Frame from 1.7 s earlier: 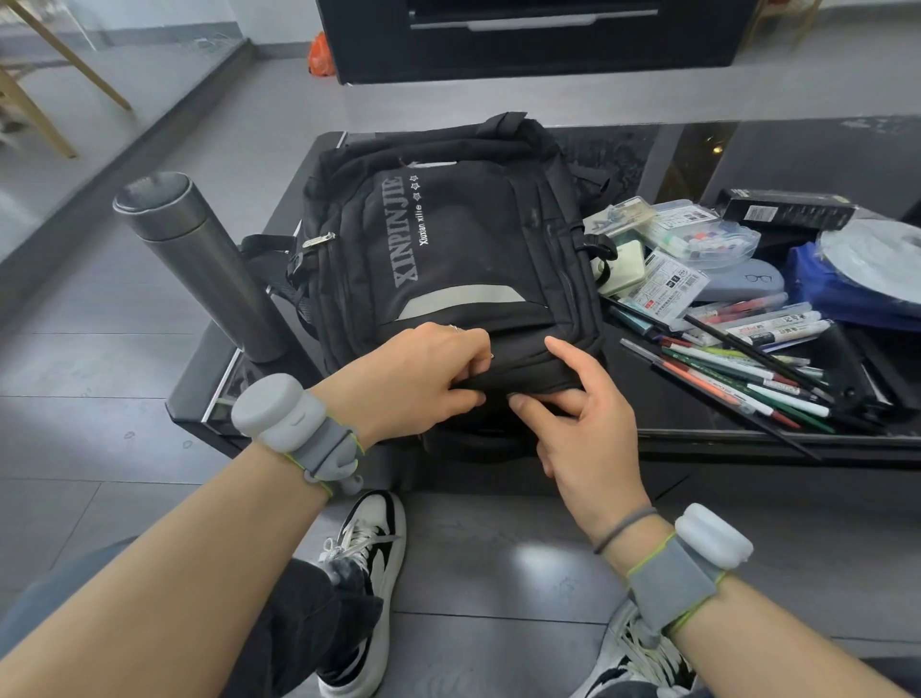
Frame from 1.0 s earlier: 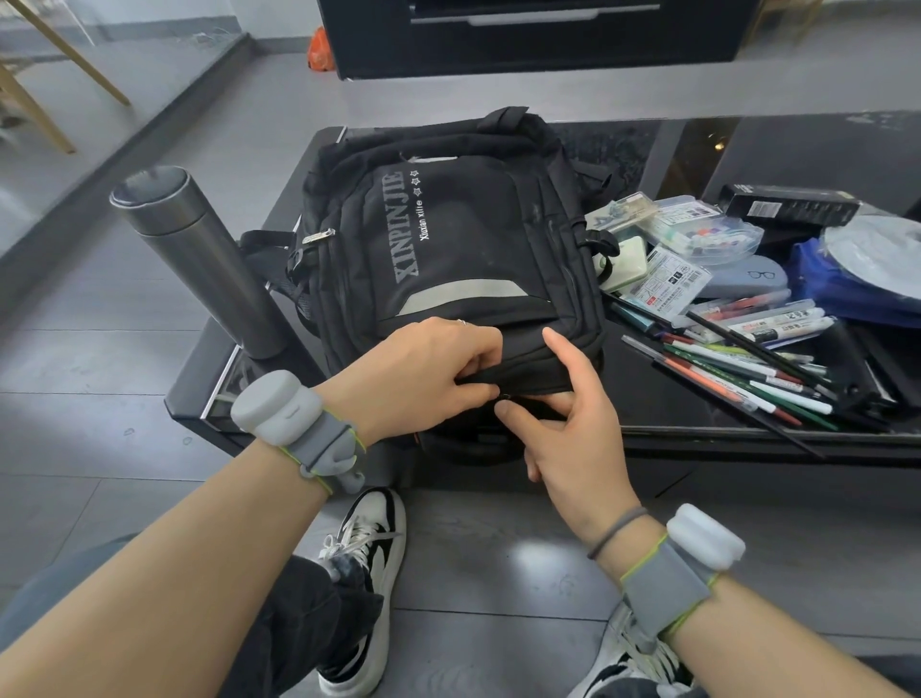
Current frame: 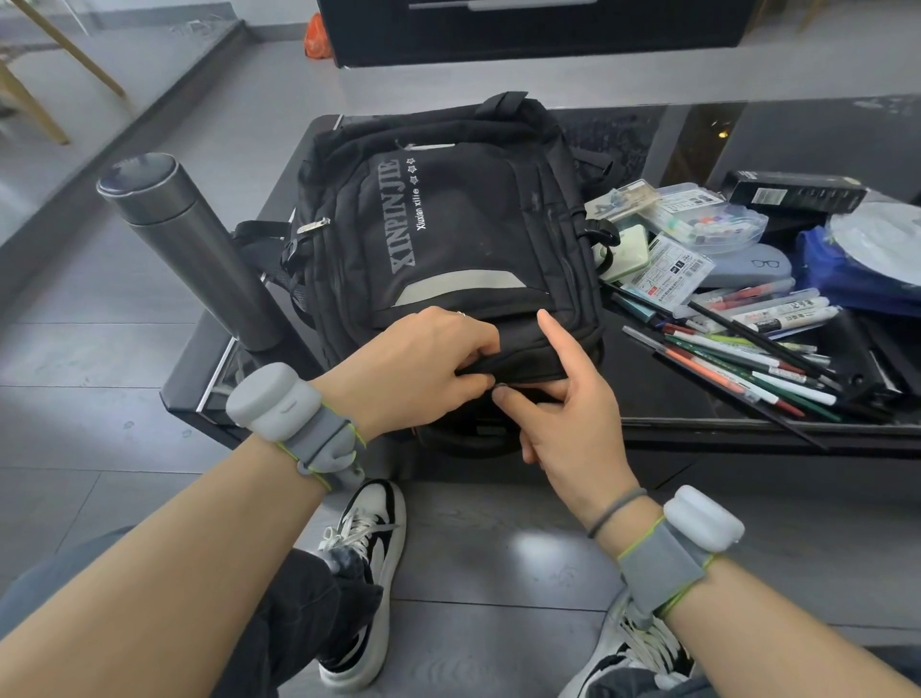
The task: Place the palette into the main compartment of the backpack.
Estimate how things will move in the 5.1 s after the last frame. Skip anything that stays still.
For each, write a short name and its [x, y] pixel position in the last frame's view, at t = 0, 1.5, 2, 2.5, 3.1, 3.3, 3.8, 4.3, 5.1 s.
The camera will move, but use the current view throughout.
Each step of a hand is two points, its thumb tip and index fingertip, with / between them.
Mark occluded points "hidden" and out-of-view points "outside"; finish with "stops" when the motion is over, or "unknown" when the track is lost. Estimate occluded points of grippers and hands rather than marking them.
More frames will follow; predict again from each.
black backpack: [446, 259] [442, 260] [447, 253] [453, 255] [470, 239] [467, 243] [466, 246] stops
left hand: [492, 376]/[475, 368] [524, 378]/[488, 371] [523, 358]/[494, 348] [579, 316]/[531, 332] [589, 260]/[559, 285] [585, 272]/[559, 297] [582, 343]/[545, 347] [573, 341]/[539, 337] [551, 345]/[504, 344]
right hand: [498, 390]/[540, 308] [554, 370]/[597, 299] [562, 359]/[604, 272] [559, 366]/[596, 268] [568, 349]/[600, 260] [564, 360]/[585, 270] [570, 364]/[570, 289] [584, 337]/[591, 265] [580, 343]/[573, 272]

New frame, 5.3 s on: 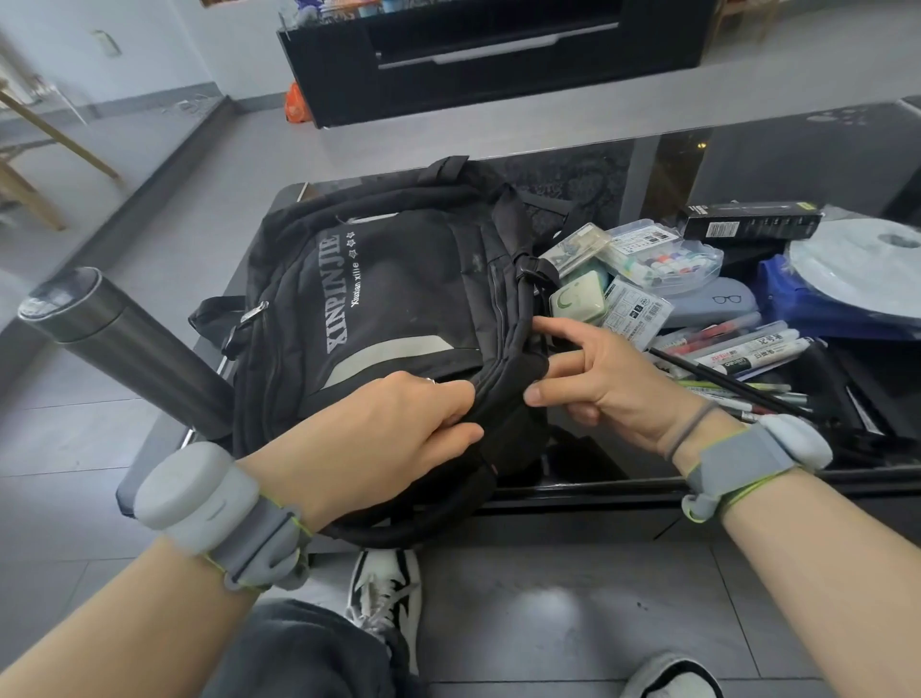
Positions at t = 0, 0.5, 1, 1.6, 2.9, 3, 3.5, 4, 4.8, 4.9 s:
left hand: [482, 429]/[426, 430] [470, 423]/[418, 423] [531, 328]/[490, 368] [526, 323]/[505, 348] [530, 381]/[488, 393] [529, 381]/[489, 394] [517, 377]/[489, 392] stops
right hand: [525, 401]/[516, 326] [531, 362]/[527, 311] [538, 370]/[523, 310] [533, 381]/[514, 333] [544, 361]/[531, 315] [539, 360]/[531, 314] [533, 333]/[548, 307] [528, 335]/[544, 310] [520, 344]/[526, 302] [517, 342]/[525, 300]

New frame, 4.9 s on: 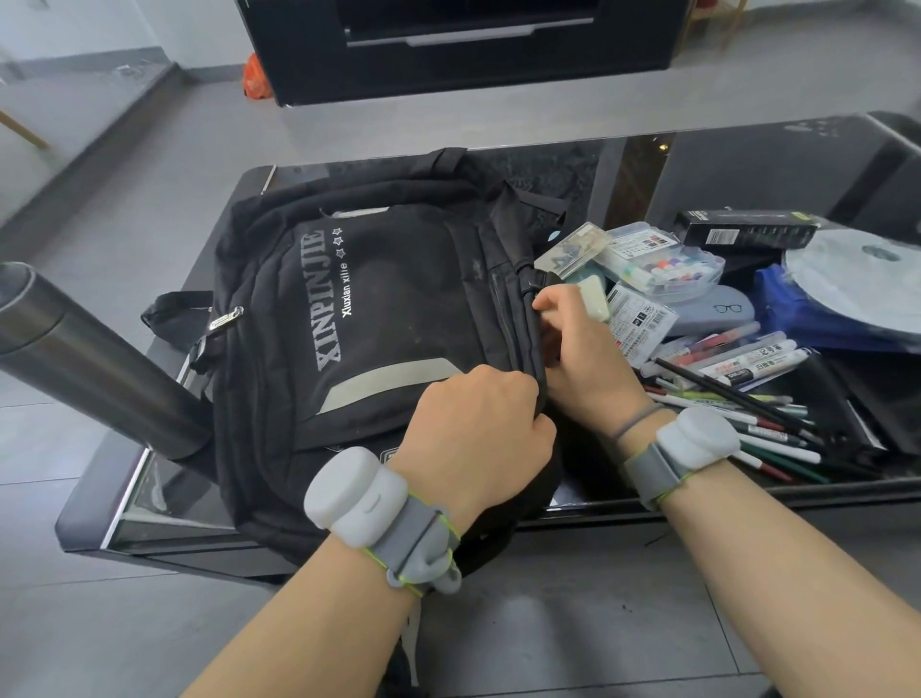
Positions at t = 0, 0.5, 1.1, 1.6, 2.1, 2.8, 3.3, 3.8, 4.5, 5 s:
white plastic-wrapped palette: [859, 281] [859, 281] [859, 281] [859, 281] [859, 281] [859, 281] [859, 281] outside outside outside
left hand: [536, 396]/[506, 417] [541, 398]/[512, 418] [539, 403]/[510, 422] [623, 385]/[608, 374] [670, 391]/[664, 354] [690, 451]/[684, 364] [701, 417]/[706, 339] [674, 388]/[680, 305] [672, 402]/[683, 314] [469, 308]/[466, 248]
right hand: [523, 351]/[534, 307] [526, 332]/[532, 296] [545, 346]/[545, 314] [653, 422]/[652, 394] [694, 394]/[695, 361] [765, 398]/[813, 365] [838, 309]/[900, 299] [880, 296]/[869, 298] outside [840, 309]/[862, 281]

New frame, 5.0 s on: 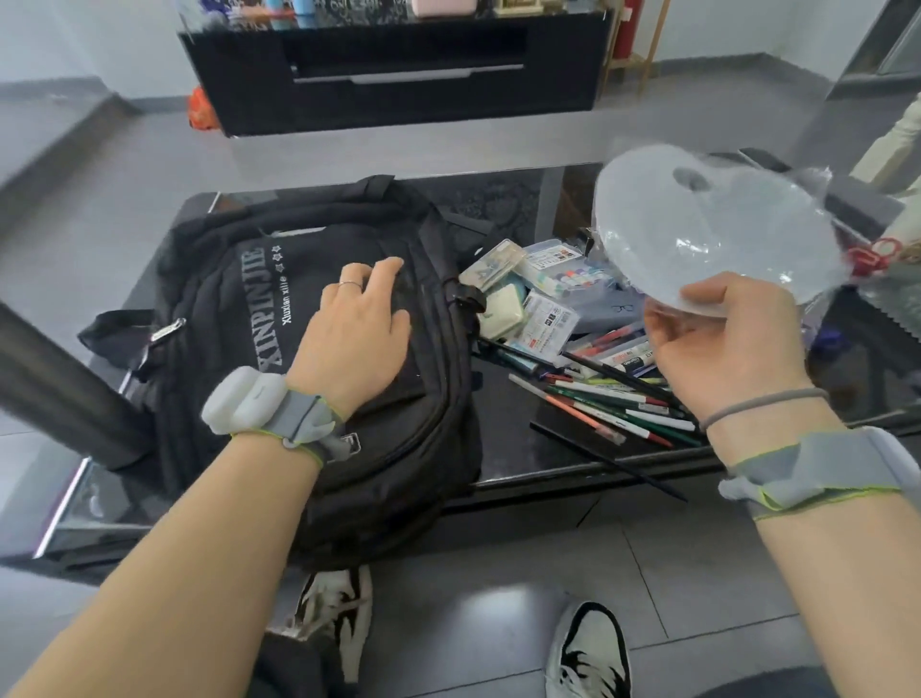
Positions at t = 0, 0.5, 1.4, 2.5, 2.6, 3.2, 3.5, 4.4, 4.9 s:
black backpack: [309, 360] [309, 360] [338, 380] [312, 391] [309, 390] [320, 382] [318, 382] stops
white plastic-wrapped palette: [715, 230] [366, 262] [343, 288] [303, 325] [293, 308] [200, 321] [72, 365] stops
left hand: [398, 309]/[395, 258] [183, 349]/[183, 319] [180, 356]/[176, 351] [248, 473]/[219, 509] [277, 473]/[238, 511] [304, 443]/[287, 478] [302, 448]/[284, 479] [303, 453]/[307, 447] [282, 456]/[282, 454]
right hand: [675, 296]/[685, 273] [405, 321]/[400, 294] [386, 330]/[379, 317] [381, 341]/[378, 322] [377, 331]/[375, 313] [296, 333]/[319, 388] [301, 431]/[329, 462] [297, 466]/[311, 482] [306, 465]/[320, 475]

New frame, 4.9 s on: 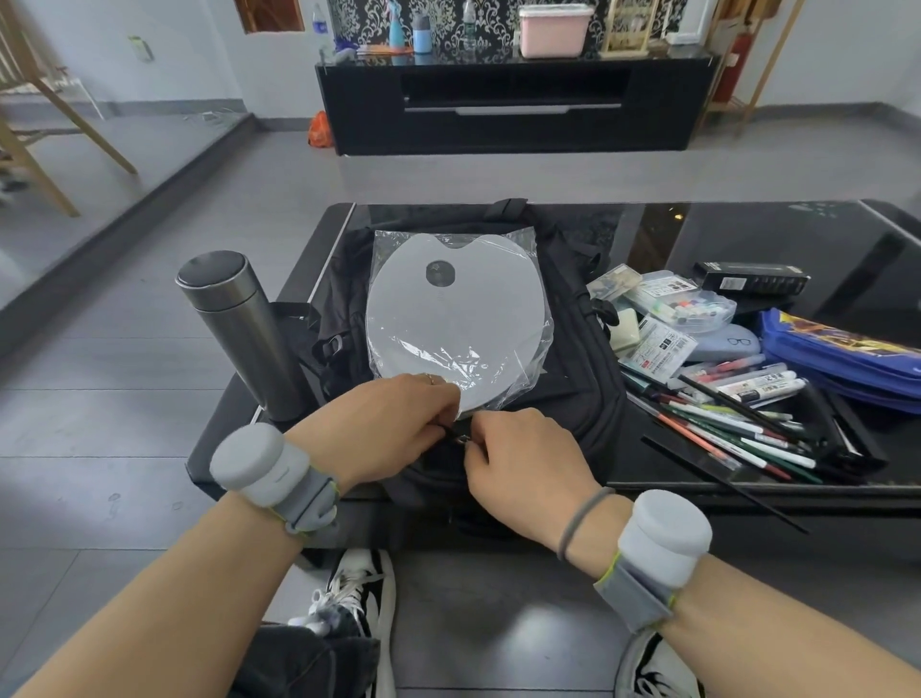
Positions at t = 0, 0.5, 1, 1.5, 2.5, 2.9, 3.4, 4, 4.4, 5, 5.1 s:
left hand: [441, 425]/[443, 423] [437, 385]/[439, 387] [468, 405]/[459, 406] [456, 417]/[451, 420] [476, 424]/[477, 366] [498, 432]/[495, 392] [491, 395]/[481, 419] [481, 388]/[478, 384] [484, 391]/[473, 389] [486, 402]/[458, 371] [483, 389]/[453, 370]
right hand: [469, 433]/[479, 444] [520, 404]/[532, 417] [500, 411]/[524, 440] [508, 402]/[531, 431] [524, 386]/[534, 419] [523, 384]/[530, 418] [515, 391]/[527, 421] [516, 394]/[533, 424] [525, 400]/[541, 419] [610, 354]/[619, 374] [611, 353]/[620, 375]

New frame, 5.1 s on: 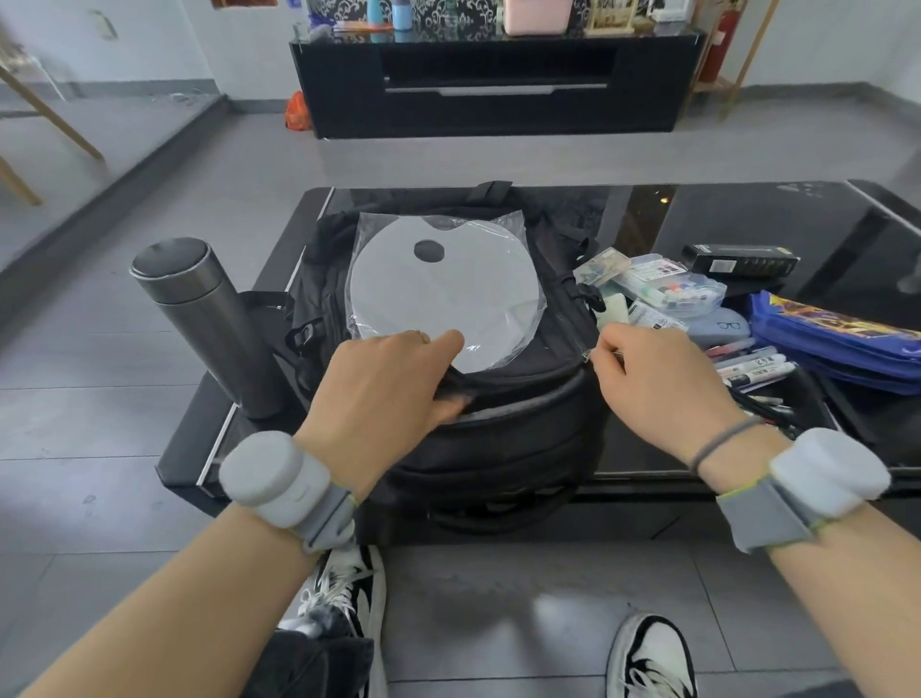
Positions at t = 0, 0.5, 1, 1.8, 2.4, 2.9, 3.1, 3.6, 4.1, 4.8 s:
black backpack: [452, 360] [456, 355] [461, 355] [446, 350] [449, 357] [440, 350] [440, 314] [458, 335] stops
white plastic-wrapped palette: [445, 291] [445, 291] [445, 291] [432, 276] [498, 207] [620, 418] [597, 464] [459, 345] [444, 311] [441, 289]
left hand: [467, 382]/[434, 361] [457, 340]/[432, 346] [468, 341]/[438, 348] [463, 357]/[432, 361] [450, 329]/[426, 335] [414, 178]/[392, 205] [417, 136]/[382, 174] [430, 132]/[394, 163] [428, 125]/[393, 159] [436, 126]/[407, 161]
right hand: [600, 341]/[609, 363] [602, 326]/[613, 344] [567, 279]/[576, 299] [500, 304]/[515, 321] [558, 232]/[546, 211] [658, 339]/[639, 349] [651, 381]/[623, 392] [544, 327]/[519, 329] [511, 298]/[502, 290] [493, 283]/[489, 275]

